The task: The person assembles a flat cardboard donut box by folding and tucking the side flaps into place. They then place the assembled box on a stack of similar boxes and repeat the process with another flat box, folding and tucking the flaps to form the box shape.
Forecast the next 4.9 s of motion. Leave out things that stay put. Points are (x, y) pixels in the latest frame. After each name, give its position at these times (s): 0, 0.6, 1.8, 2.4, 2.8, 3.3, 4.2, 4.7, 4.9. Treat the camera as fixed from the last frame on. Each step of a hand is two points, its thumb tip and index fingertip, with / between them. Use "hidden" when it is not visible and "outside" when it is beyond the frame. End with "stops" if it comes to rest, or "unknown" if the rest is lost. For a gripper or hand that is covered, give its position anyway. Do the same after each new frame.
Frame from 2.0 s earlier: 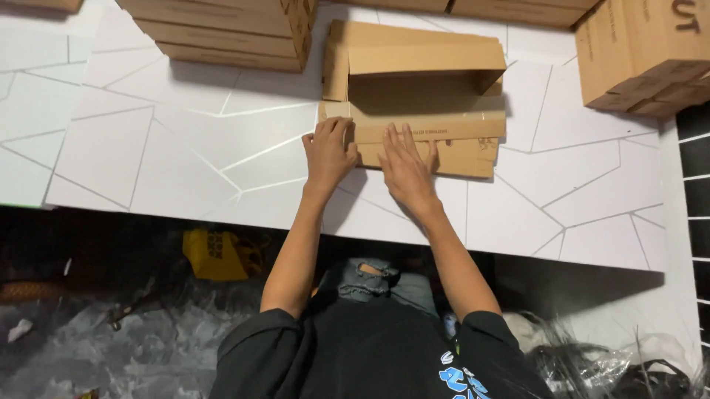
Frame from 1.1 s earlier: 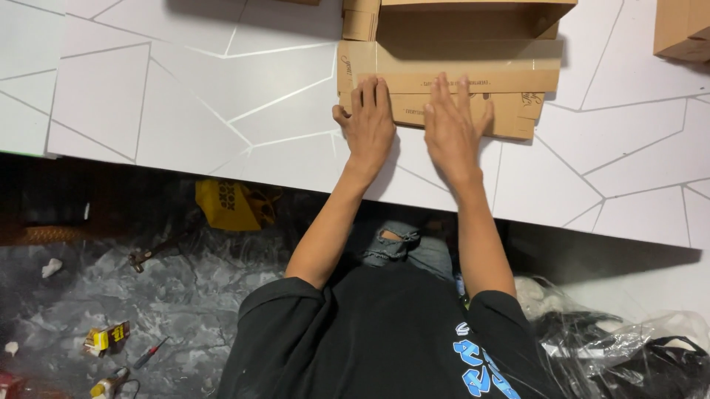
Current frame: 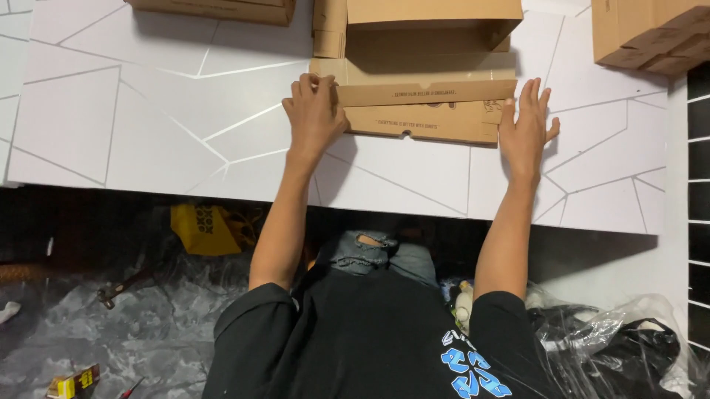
brown cardboard donut box: (427, 53) (427, 48) (429, 50) (428, 47) (431, 47) (429, 47) (413, 43) stops
left hand: (334, 111)/(333, 83) (343, 96)/(341, 77) (336, 92)/(330, 80) (333, 89)/(327, 79) (345, 90)/(333, 78) (349, 92)/(348, 86) (456, 103)/(455, 93) (456, 107)/(469, 89) (458, 99)/(469, 87)
right hand: (510, 101)/(530, 82) (361, 103)/(359, 80) (354, 105)/(348, 80) (352, 104)/(346, 77) (351, 107)/(348, 78) (354, 105)/(353, 93) (504, 102)/(503, 86) (481, 91)/(503, 83) (491, 85)/(507, 70)

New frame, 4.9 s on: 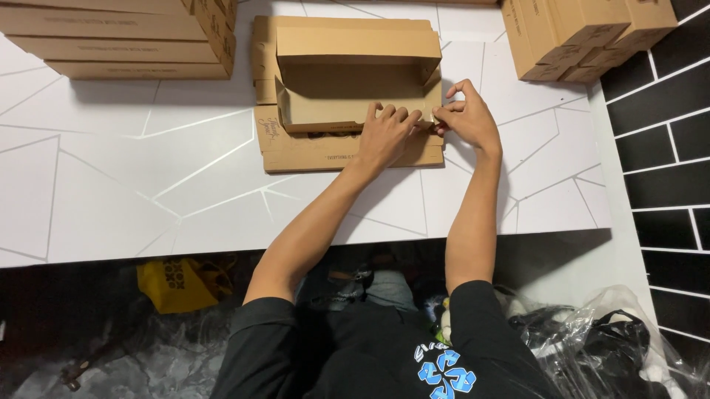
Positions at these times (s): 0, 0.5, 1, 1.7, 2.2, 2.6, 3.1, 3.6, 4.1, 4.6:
brown cardboard donut box: (357, 80) (355, 77) (356, 76) (354, 74) (379, 63) (377, 71) (359, 49) (376, 74) (375, 79) (372, 84)
left hand: (410, 128)/(417, 116) (414, 127)/(423, 111) (418, 127)/(421, 113) (431, 125)/(422, 111) (407, 149)/(405, 138) (297, 116)/(316, 113) (336, 92)/(311, 76) (311, 110)/(287, 76) (297, 82)/(291, 69) (284, 77)/(280, 46)
right hand: (435, 113)/(447, 98) (436, 109)/(449, 93) (434, 108)/(441, 98) (429, 106)/(428, 113) (473, 82)/(465, 92) (474, 79)/(468, 91) (464, 71)/(463, 69) (468, 83)/(460, 78) (442, 78)/(453, 68) (453, 78)/(448, 82)

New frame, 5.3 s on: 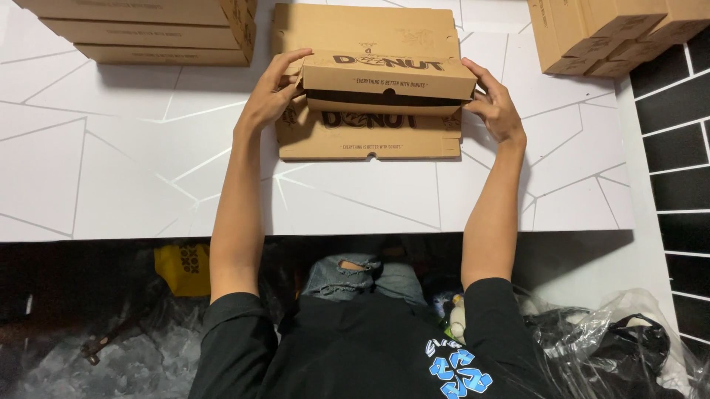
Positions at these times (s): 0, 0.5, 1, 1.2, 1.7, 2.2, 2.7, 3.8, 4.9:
brown cardboard donut box: (386, 80) (383, 77) (385, 78) (385, 76) (385, 74) (383, 69) (383, 70) (384, 73) (392, 53)
left hand: (298, 82)/(312, 53) (299, 71)/(313, 57) (304, 71)/(315, 59) (308, 75)/(316, 62) (313, 80)/(311, 58) (309, 74)/(314, 57) (310, 72)/(315, 56) (329, 79)/(311, 47) (330, 73)/(322, 64)
right hand: (468, 107)/(462, 61) (468, 81)/(458, 62) (468, 75)/(458, 64) (466, 76)/(458, 62) (460, 77)/(466, 67) (454, 77)/(461, 70) (451, 78)/(454, 70) (456, 84)/(459, 59) (482, 59)/(475, 60)

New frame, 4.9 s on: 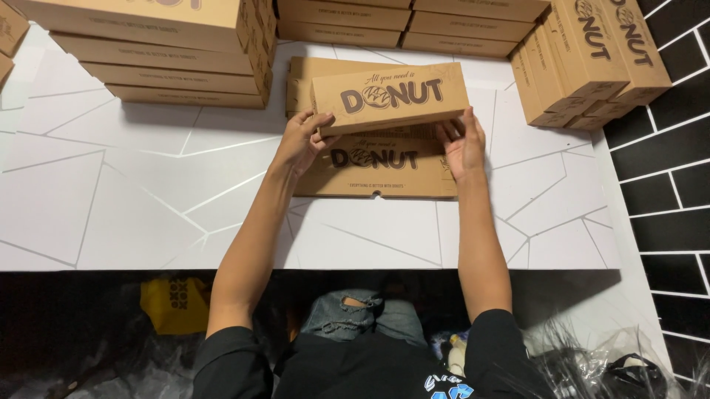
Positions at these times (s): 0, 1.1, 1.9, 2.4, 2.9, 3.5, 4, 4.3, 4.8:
brown cardboard donut box: (389, 98) outside hidden hidden hidden hidden hidden hidden hidden
flat brown cardboard donut box blank: (374, 144) (374, 144) (374, 144) (374, 144) (374, 144) (374, 144) (374, 144) (374, 144) (382, 121)
left hand: (334, 113)/(325, 105) (307, 114)/(300, 102) (303, 116)/(299, 106) (304, 115)/(298, 106) (305, 113)/(299, 105) (308, 115)/(302, 108) (312, 115)/(308, 108) (346, 151)/(343, 147) (353, 157)/(348, 148)
right hand: (469, 105)/(462, 106) outside/(518, 15) outside/(539, 9) outside/(544, 2) outside (473, 11)/(509, 7) (397, 192)/(392, 154) (396, 205)/(393, 155) (396, 199)/(393, 155)

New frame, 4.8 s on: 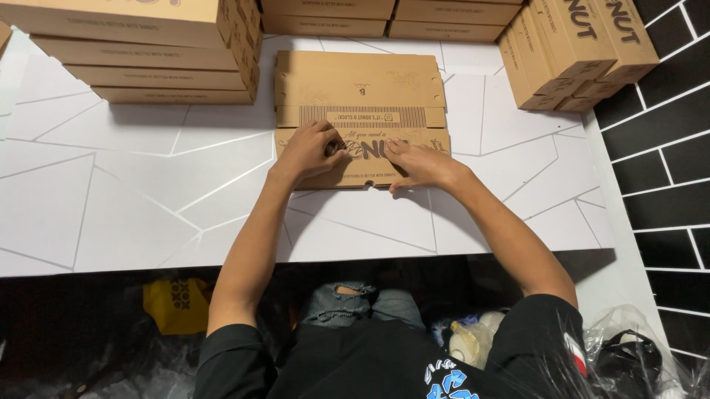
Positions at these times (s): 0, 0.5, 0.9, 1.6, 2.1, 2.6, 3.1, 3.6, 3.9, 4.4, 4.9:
flat brown cardboard donut box blank: (362, 117) (364, 116) (363, 88) (365, 115) (361, 117) (359, 106) (358, 106) (358, 106) stops
left hand: (344, 154)/(338, 145) (370, 166)/(346, 159) (337, 100)/(346, 96) (305, 88)/(292, 64) (375, 198)/(367, 175) (342, 146)/(341, 128) (334, 147)/(325, 119) (325, 147)/(310, 113) (319, 144)/(309, 114) (317, 137)/(311, 115) (307, 128)/(308, 112)
right hand: (388, 194)/(384, 150) (389, 163)/(394, 162) (410, 111)/(402, 100) (429, 122)/(416, 128) (417, 172)/(403, 159) (381, 142)/(388, 116) (354, 169)/(367, 142) (359, 162)/(384, 135) (293, 195)/(310, 158) (419, 145)/(439, 129) (317, 182)/(336, 150)

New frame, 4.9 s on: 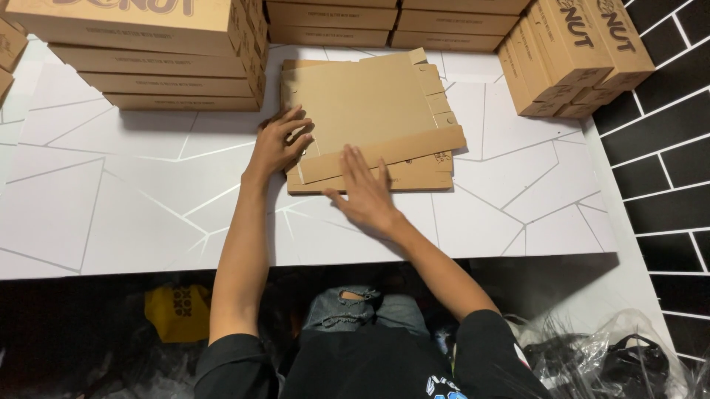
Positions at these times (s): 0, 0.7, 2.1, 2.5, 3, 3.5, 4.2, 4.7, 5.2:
right hand: (322, 187)/(341, 157) (406, 155)/(433, 136) (280, 206)/(300, 170) (385, 159)/(402, 140) (318, 190)/(342, 157) (316, 190)/(333, 159) (364, 169)/(392, 143) (297, 201)/(319, 158) (419, 152)/(450, 135)

